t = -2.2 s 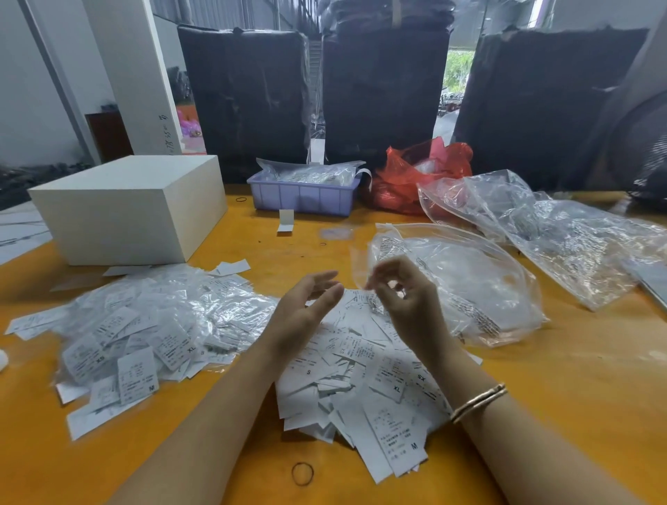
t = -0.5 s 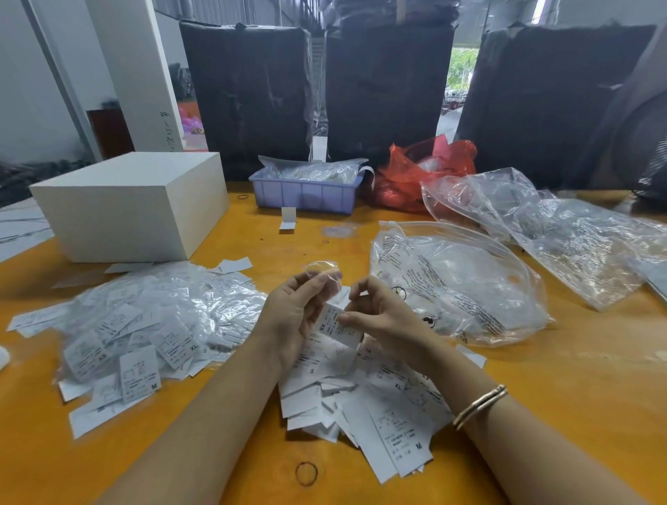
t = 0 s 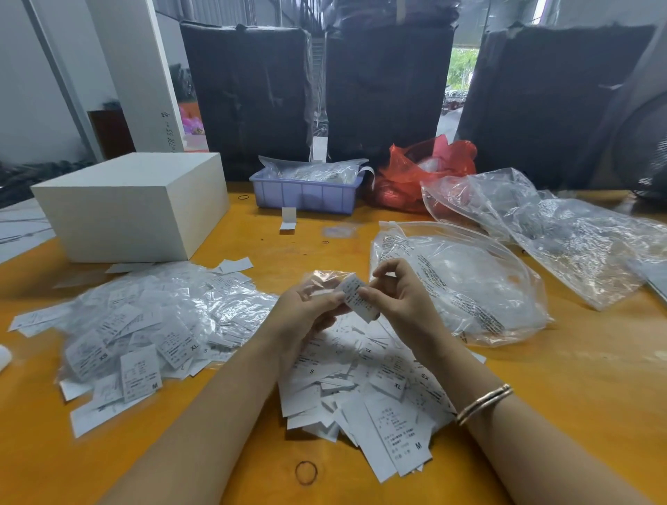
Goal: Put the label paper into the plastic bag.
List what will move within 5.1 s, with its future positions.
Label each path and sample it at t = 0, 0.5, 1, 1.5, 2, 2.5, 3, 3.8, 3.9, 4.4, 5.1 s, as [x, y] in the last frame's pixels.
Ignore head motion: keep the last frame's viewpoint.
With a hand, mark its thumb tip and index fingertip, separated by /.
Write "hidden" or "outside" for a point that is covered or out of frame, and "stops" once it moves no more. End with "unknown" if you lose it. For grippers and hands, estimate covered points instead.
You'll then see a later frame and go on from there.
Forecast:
small clear plastic bag: [328, 282] [334, 298] [327, 283] [327, 291] [335, 303] [334, 312] hidden hidden hidden hidden hidden
white printed paper label: [357, 297] [359, 305] [377, 280] [362, 292] [357, 304] [339, 312] hidden hidden hidden hidden hidden
small clear plastic bag: hidden hidden hidden hidden hidden hidden hidden [342, 291] [340, 292] [311, 275] [307, 279]
left hand: [344, 293]/[345, 280] [348, 303]/[350, 292] [334, 281]/[333, 274] [340, 284]/[338, 277] [347, 297]/[350, 293] [354, 308]/[353, 295] [247, 288]/[248, 255] [349, 287]/[340, 262] [347, 288]/[346, 283] [303, 267]/[303, 268] [306, 274]/[304, 268]
right hand: [359, 290]/[373, 277] [352, 295]/[364, 276] [379, 274]/[389, 255] [363, 285]/[372, 264] [353, 299]/[358, 270] [346, 307]/[348, 273] [445, 286]/[445, 280] [349, 291]/[358, 266] [347, 292]/[356, 266] [329, 341]/[329, 324] [328, 340]/[321, 338]

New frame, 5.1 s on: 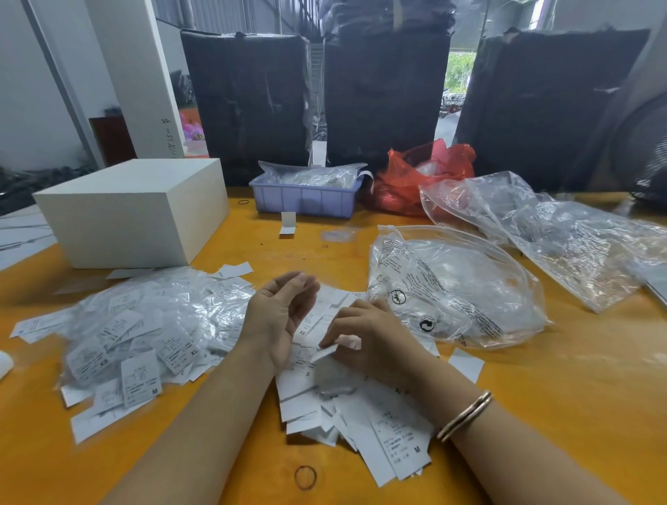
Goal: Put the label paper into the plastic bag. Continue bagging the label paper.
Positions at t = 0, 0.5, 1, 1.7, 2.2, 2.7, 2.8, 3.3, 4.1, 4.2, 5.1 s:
small clear plastic bag: [306, 283] [309, 285] [310, 294] [324, 289] [320, 292] [325, 301] [325, 301] [321, 298] [328, 301] [329, 302] [314, 304]
white printed paper label: [326, 352] [369, 307] [363, 284] [371, 285] [359, 292] [356, 304] [356, 304] [376, 281] [360, 298] [362, 300] [315, 304]
left hand: [305, 279]/[303, 273] [307, 283]/[305, 262] [309, 296]/[319, 279] [338, 295]/[328, 266] [331, 292]/[325, 267] [336, 292]/[332, 277] [344, 300]/[339, 288] [334, 290]/[334, 288] [340, 297]/[338, 288] [339, 296]/[340, 289] [322, 285]/[322, 274]
right hand: [327, 344]/[321, 342] [354, 309]/[350, 306] [365, 295]/[357, 292] [361, 287]/[369, 266] [352, 292]/[359, 287] [348, 305]/[347, 295] [346, 305]/[345, 290] [369, 281]/[372, 266] [360, 302]/[351, 287] [363, 303]/[351, 289] [381, 277]/[379, 263]

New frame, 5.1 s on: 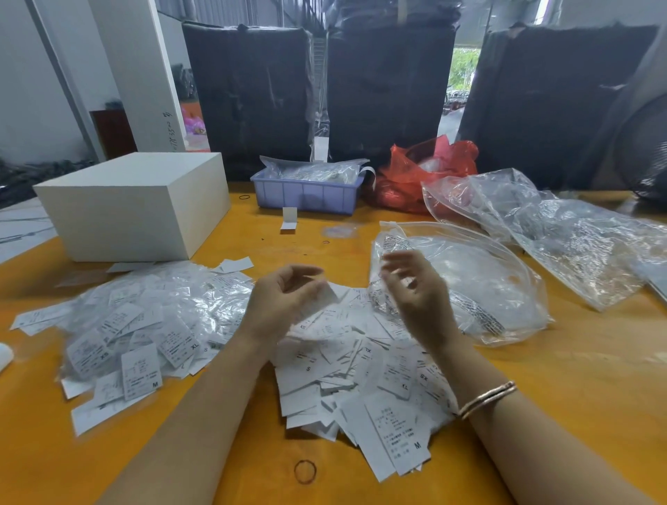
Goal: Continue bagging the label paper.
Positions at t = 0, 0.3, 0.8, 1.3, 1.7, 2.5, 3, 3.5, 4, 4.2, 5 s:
small clear plastic bag: hidden hidden hidden [348, 298] [343, 298] [322, 271] [335, 296] [333, 292] [328, 293] stops
white printed paper label: hidden hidden hidden hidden hidden [355, 304] [369, 289] [371, 284] [382, 268] [375, 274] [389, 264]
left hand: [324, 280]/[324, 270] [260, 275]/[263, 259] [303, 286]/[307, 273] [344, 281]/[343, 289] [342, 288]/[343, 297] [311, 270]/[308, 262] [344, 301]/[342, 272] [339, 284]/[344, 288] [335, 282]/[342, 289] [338, 283]/[344, 290] [340, 284]/[344, 291]
right hand: [383, 273]/[382, 259] [456, 286]/[449, 281] [447, 282]/[451, 285] [350, 307]/[355, 301] [349, 299]/[355, 293] [349, 310]/[353, 305] [354, 284]/[349, 292] [355, 282]/[348, 287] [381, 259]/[380, 262] [372, 262]/[371, 269] [390, 256]/[398, 235]

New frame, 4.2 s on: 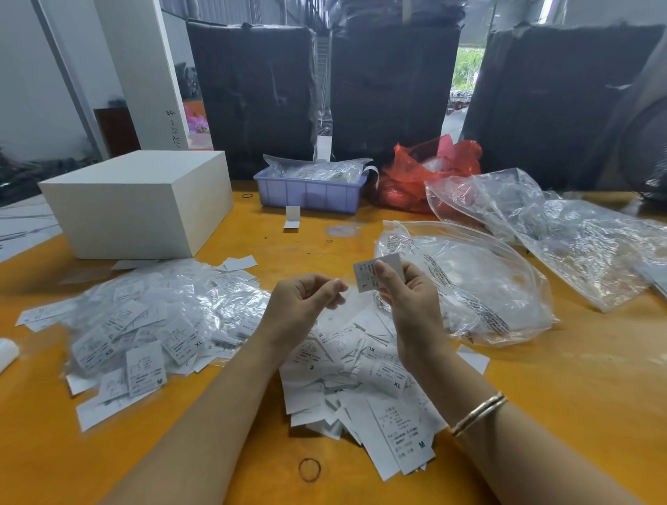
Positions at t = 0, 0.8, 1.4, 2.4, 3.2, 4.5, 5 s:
small clear plastic bag: [332, 294] [331, 295] [332, 294] [319, 299] hidden hidden hidden
white printed paper label: [378, 273] [392, 263] [372, 275] [320, 299] hidden hidden hidden
small clear plastic bag: hidden hidden hidden hidden hidden [357, 279] [313, 275]
left hand: [341, 281]/[347, 288] [343, 283]/[347, 290] [341, 282]/[347, 286] [323, 276]/[323, 273] [320, 295]/[324, 287] [337, 272]/[349, 272] [318, 265]/[312, 263]
right hand: [376, 261]/[374, 268] [394, 255]/[402, 234] [369, 270]/[371, 267] [379, 263]/[374, 242] [446, 283]/[443, 285] [375, 283]/[374, 246] [328, 329]/[325, 292]

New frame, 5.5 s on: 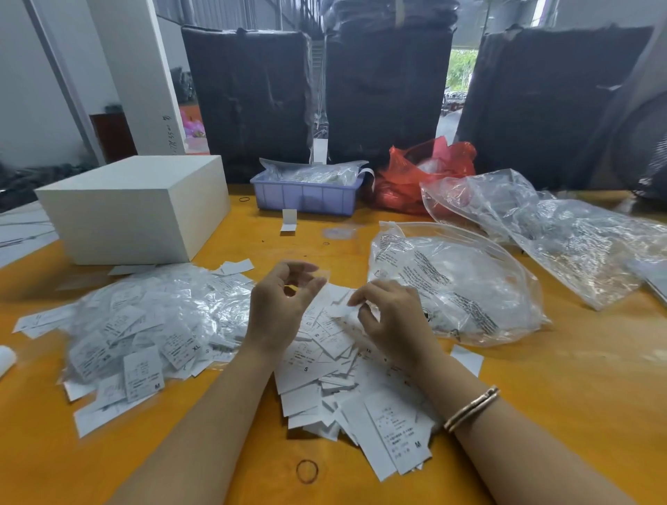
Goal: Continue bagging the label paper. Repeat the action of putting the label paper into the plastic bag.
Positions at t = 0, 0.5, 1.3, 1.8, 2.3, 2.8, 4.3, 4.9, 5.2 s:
small clear plastic bag: [310, 279] [322, 294] [325, 295] [326, 296] [333, 302] [336, 308] hidden hidden hidden
white printed paper label: [345, 310] [368, 273] [362, 278] [363, 278] [354, 296] [341, 306] hidden hidden hidden
left hand: [326, 275]/[317, 269] [336, 295]/[329, 277] [340, 300]/[334, 287] [342, 300]/[336, 285] [343, 300]/[341, 297] [347, 302]/[344, 294] [334, 291]/[336, 284] [334, 300]/[344, 273] [343, 296]/[346, 296]
right hand: [362, 301]/[351, 302] [373, 276]/[379, 252] [372, 278]/[371, 273] [372, 278]/[372, 275] [363, 299]/[345, 283] [354, 298]/[340, 266] [434, 267]/[438, 268] [355, 286]/[344, 297] [364, 280]/[349, 291]

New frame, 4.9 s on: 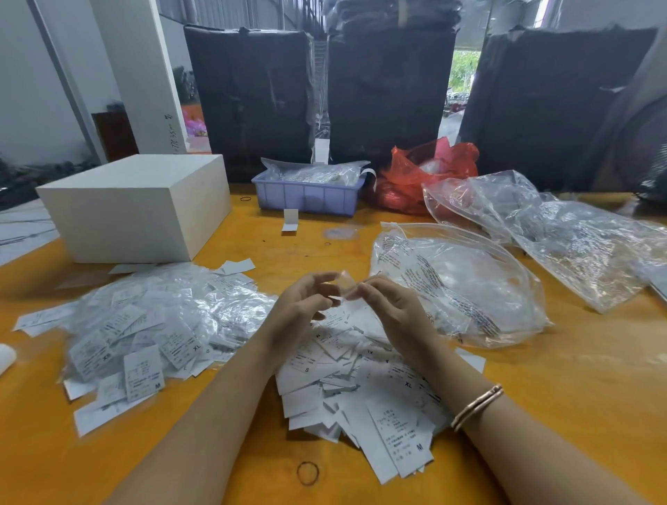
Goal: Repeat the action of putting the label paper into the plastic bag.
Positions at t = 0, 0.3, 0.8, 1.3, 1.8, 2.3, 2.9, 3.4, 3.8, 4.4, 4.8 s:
small clear plastic bag: [343, 285] [352, 291] [310, 287] [315, 288] [312, 271] [340, 277] [323, 276] [328, 279] [328, 278] [325, 281] [322, 277]
white printed paper label: hidden hidden [344, 318] [363, 287] [368, 286] [360, 276] [367, 277] [366, 278] [364, 284] [374, 274] [365, 281]
left hand: [335, 301]/[346, 274] [344, 296]/[347, 297] [318, 278]/[321, 280] [318, 280]/[315, 279] [333, 282]/[334, 271] [347, 287]/[353, 282] [329, 276]/[339, 281] [334, 280]/[344, 287] [335, 280]/[341, 287] [335, 282]/[337, 283] [336, 282]/[336, 278]
right hand: [356, 287]/[345, 298] [365, 280]/[350, 292] [329, 319]/[345, 316] [370, 288]/[370, 295] [371, 280]/[366, 257] [344, 289]/[348, 293] [373, 276]/[367, 259] [369, 274]/[367, 260] [367, 280]/[361, 267] [379, 270]/[376, 255] [369, 278]/[365, 263]

